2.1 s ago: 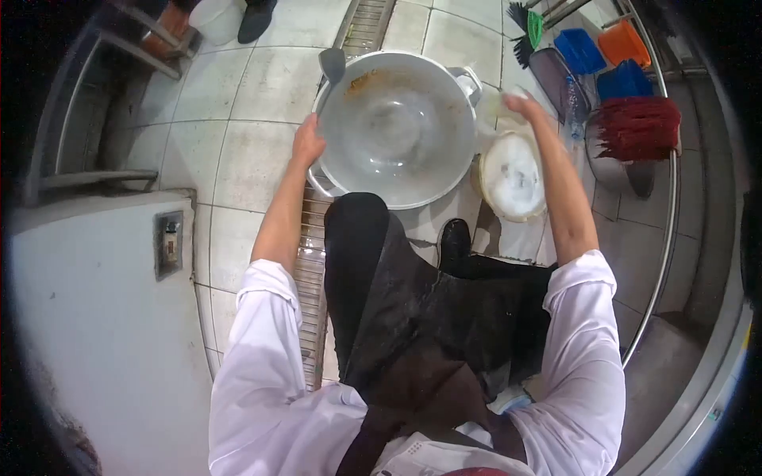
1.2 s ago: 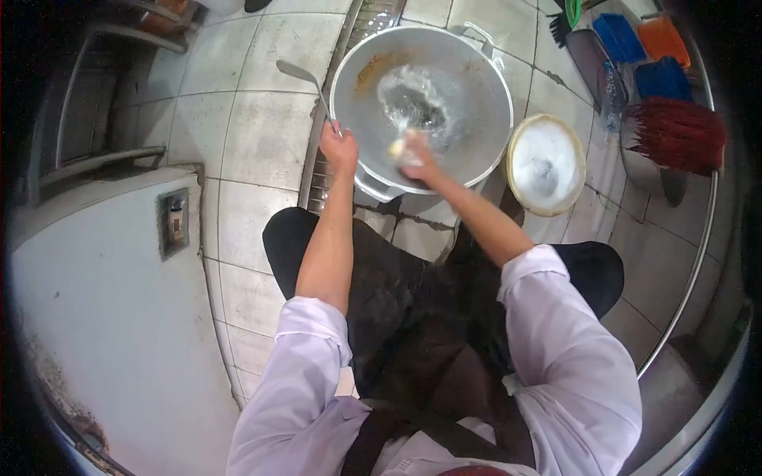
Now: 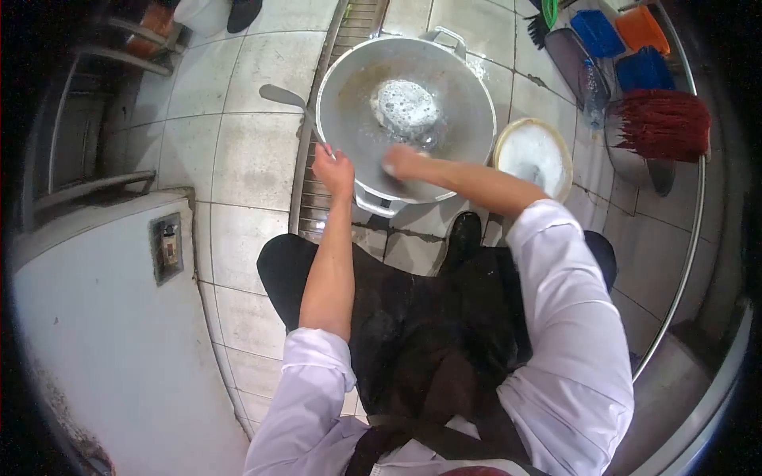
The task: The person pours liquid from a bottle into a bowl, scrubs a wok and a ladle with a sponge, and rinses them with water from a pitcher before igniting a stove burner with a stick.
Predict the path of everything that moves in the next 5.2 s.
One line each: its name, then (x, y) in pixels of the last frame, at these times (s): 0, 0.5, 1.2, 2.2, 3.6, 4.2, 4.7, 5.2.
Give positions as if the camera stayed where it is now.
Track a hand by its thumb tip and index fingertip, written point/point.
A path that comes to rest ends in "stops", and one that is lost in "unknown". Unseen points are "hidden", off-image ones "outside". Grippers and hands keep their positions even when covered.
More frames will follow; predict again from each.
long-handled metal ladle: (307, 113) (309, 115) (316, 115) (319, 114) (320, 120) (368, 136) (381, 164) (341, 87)
yellow sponge: (391, 164) (467, 138) (408, 153) (339, 117) (461, 115) (538, 153) (550, 156) (523, 86)
left hand: (338, 149)/(331, 149) (341, 153)/(334, 153) (343, 152)/(337, 152) (348, 152)/(341, 151) (352, 154)/(346, 150) (356, 162)/(347, 147) (378, 183)/(370, 179) (334, 115)/(328, 108)
right hand: (396, 160)/(397, 158) (434, 140)/(436, 135) (399, 137)/(398, 127) (348, 123)/(348, 112) (466, 119)/(459, 113) (520, 176)/(526, 159) (538, 152)/(539, 140) (517, 90)/(518, 82)

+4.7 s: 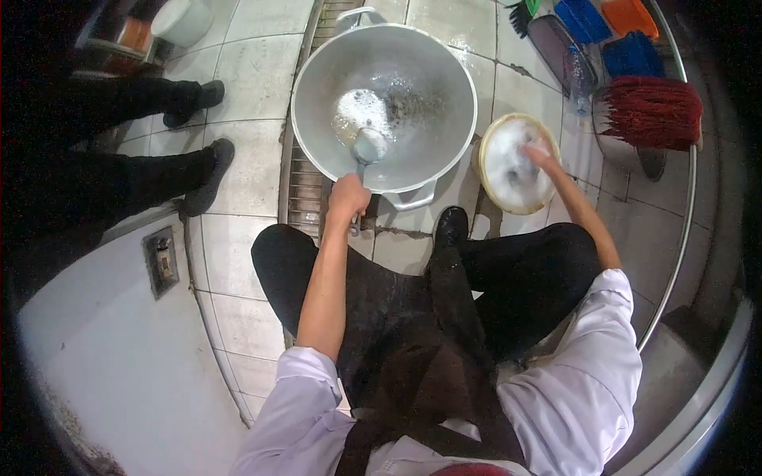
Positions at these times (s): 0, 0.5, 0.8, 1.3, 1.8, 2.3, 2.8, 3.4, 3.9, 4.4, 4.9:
long-handled metal ladle: (362, 167) (318, 92) (317, 98) (325, 115) (330, 118) (316, 110) (301, 110) (312, 105) (318, 129) (323, 132) (307, 120)
yellow sponge: (535, 148) (503, 79) (426, 102) (385, 154) (333, 166) (354, 147) (325, 152) (390, 173) (423, 151) (411, 177) (352, 174)
left hand: (360, 186)/(352, 182) (313, 121)/(307, 114) (319, 124)/(309, 118) (317, 146)/(318, 142) (320, 152)/(320, 149) (319, 149)/(318, 141) (311, 143)/(305, 136) (301, 134)/(300, 123) (311, 160)/(309, 154) (318, 168)/(315, 163) (322, 158)/(316, 155)
right hand: (523, 144)/(524, 131) (496, 84)/(497, 76) (413, 113)/(414, 105) (384, 157)/(382, 145) (345, 169)/(342, 156) (346, 160)/(341, 143) (336, 168)/(329, 154) (395, 176)/(394, 172) (424, 161)/(418, 152) (411, 190)/(409, 160) (356, 174)/(350, 162)

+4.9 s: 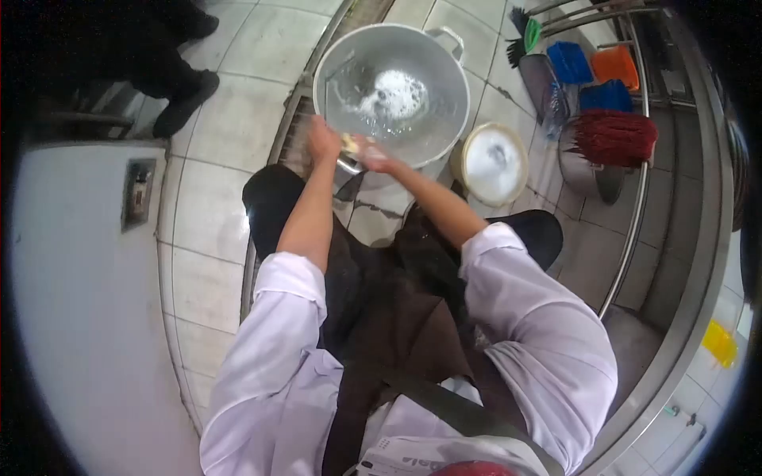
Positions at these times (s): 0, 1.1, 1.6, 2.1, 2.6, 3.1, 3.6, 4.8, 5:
long-handled metal ladle: (326, 86) (326, 94) (323, 101) (323, 102) (330, 108) (334, 113) (340, 124) (327, 120) (314, 96)
yellow sponge: (350, 144) (378, 157) (424, 144) (412, 148) (420, 152) (434, 157) (458, 137) (333, 129) (309, 81)
left hand: (330, 122)/(323, 118) (335, 131)/(328, 126) (337, 138)/(328, 133) (336, 138)/(329, 134) (340, 144)/(332, 141) (341, 149)/(334, 145) (342, 153)/(334, 151) (341, 147)/(325, 137) (337, 148)/(327, 142)
right hand: (355, 143)/(350, 133) (386, 163)/(383, 158) (428, 145)/(422, 139) (420, 154)/(434, 138) (426, 161)/(432, 151) (431, 160)/(436, 158) (446, 139)/(451, 143) (341, 132)/(340, 130) (309, 85)/(309, 79)

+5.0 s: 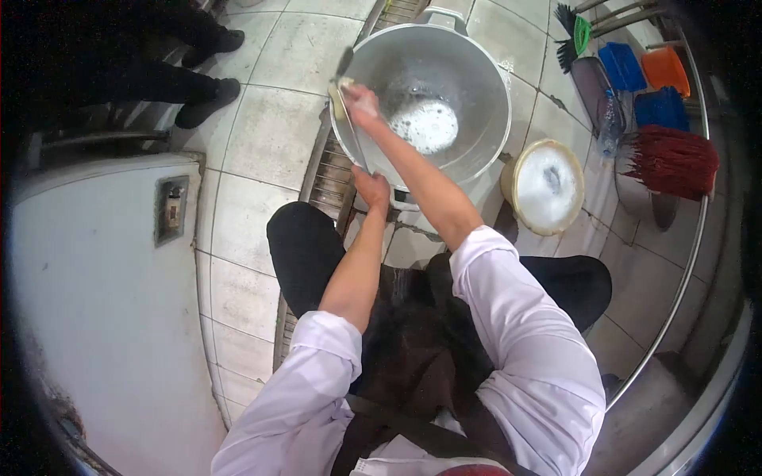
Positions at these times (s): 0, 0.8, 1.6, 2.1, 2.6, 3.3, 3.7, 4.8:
long-handled metal ladle: (346, 112) (335, 134) (329, 130) (403, 94) (449, 93) (393, 126) (362, 152) (343, 58)
yellow sponge: (339, 96) (387, 156) (361, 119) (384, 35) (527, 58) (441, 138) (381, 147) (371, 165)
left hand: (374, 168)/(363, 162) (366, 150)/(355, 151) (363, 154)/(354, 153) (399, 145)/(390, 142) (428, 138)/(412, 136) (387, 160)/(379, 158) (358, 160)/(353, 163) (336, 111)/(328, 117)
right hand: (340, 100)/(340, 94) (391, 168)/(389, 150) (364, 123)/(362, 117) (382, 38)/(395, 21) (518, 33)/(502, 49) (446, 143)/(449, 137) (383, 175)/(382, 160) (383, 175)/(371, 169)

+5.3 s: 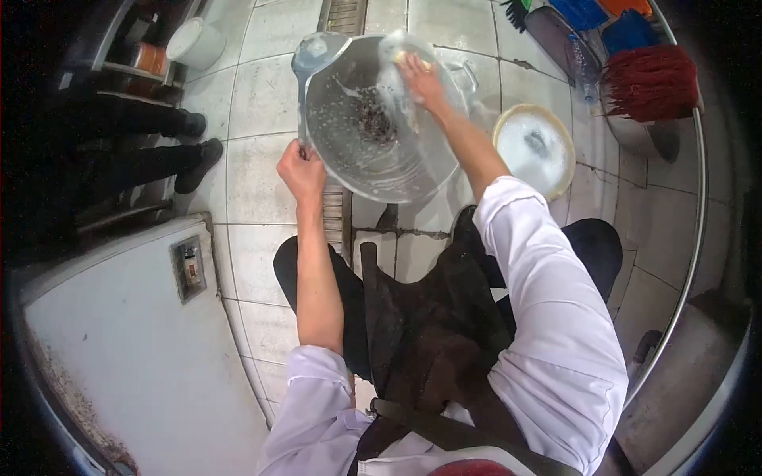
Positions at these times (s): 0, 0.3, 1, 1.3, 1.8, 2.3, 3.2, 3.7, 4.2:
large aluminum wok: (383, 120) (385, 116) (385, 117) (381, 118) (381, 115) (388, 120) (391, 114) stops
long-handled metal ladle: (301, 101) (297, 104) (272, 117) (264, 123) (264, 123) (272, 123) (295, 111) (308, 105) (300, 96)
yellow sponge: (401, 58) (345, 123) (320, 135) (387, 173) (314, 142) (391, 177) (417, 94) (429, 55) (430, 54)
right hand: (412, 84)/(397, 64) (351, 131)/(341, 118) (322, 134)/(330, 129) (388, 176)/(382, 164) (313, 147)/(321, 135) (391, 182)/(384, 165) unknown

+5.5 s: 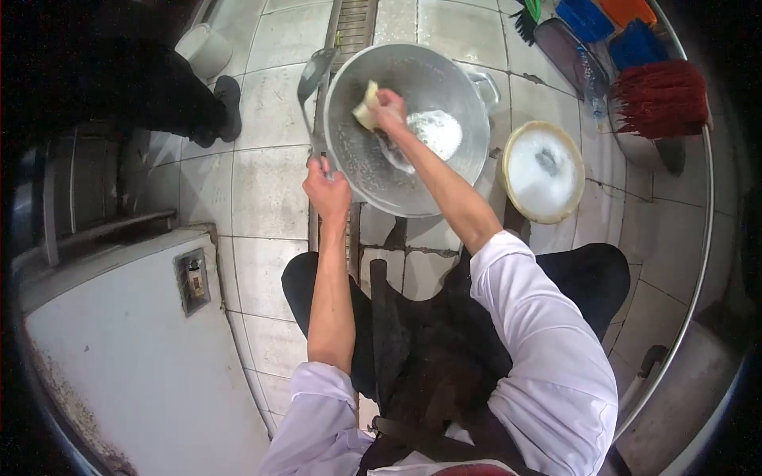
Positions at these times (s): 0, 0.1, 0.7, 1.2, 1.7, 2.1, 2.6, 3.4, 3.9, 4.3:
large aluminum wok: (406, 130) (408, 128) (399, 129) (390, 133) (351, 88) stops
long-handled metal ladle: (306, 119) (312, 120) (302, 121) (327, 148) (363, 183) stops
yellow sponge: (367, 107) (345, 96) (371, 53) (550, 164) stops
cream plastic soap bowl: (543, 171) (543, 171) (543, 171) (543, 171) (537, 176) (543, 174) (705, 233) hidden hidden hidden
left hand: (332, 170)/(327, 167) (334, 168)/(329, 165) (326, 166)/(321, 165) (323, 174)/(319, 167) (426, 151)/(418, 129) (517, 153)/(517, 145) unknown
right hand: (366, 99)/(372, 92) (348, 89)/(351, 79) (376, 47)/(378, 36) (576, 160)/(582, 141) (565, 196)/(568, 193) (565, 188)/(566, 182) (730, 277)/(731, 250) unknown

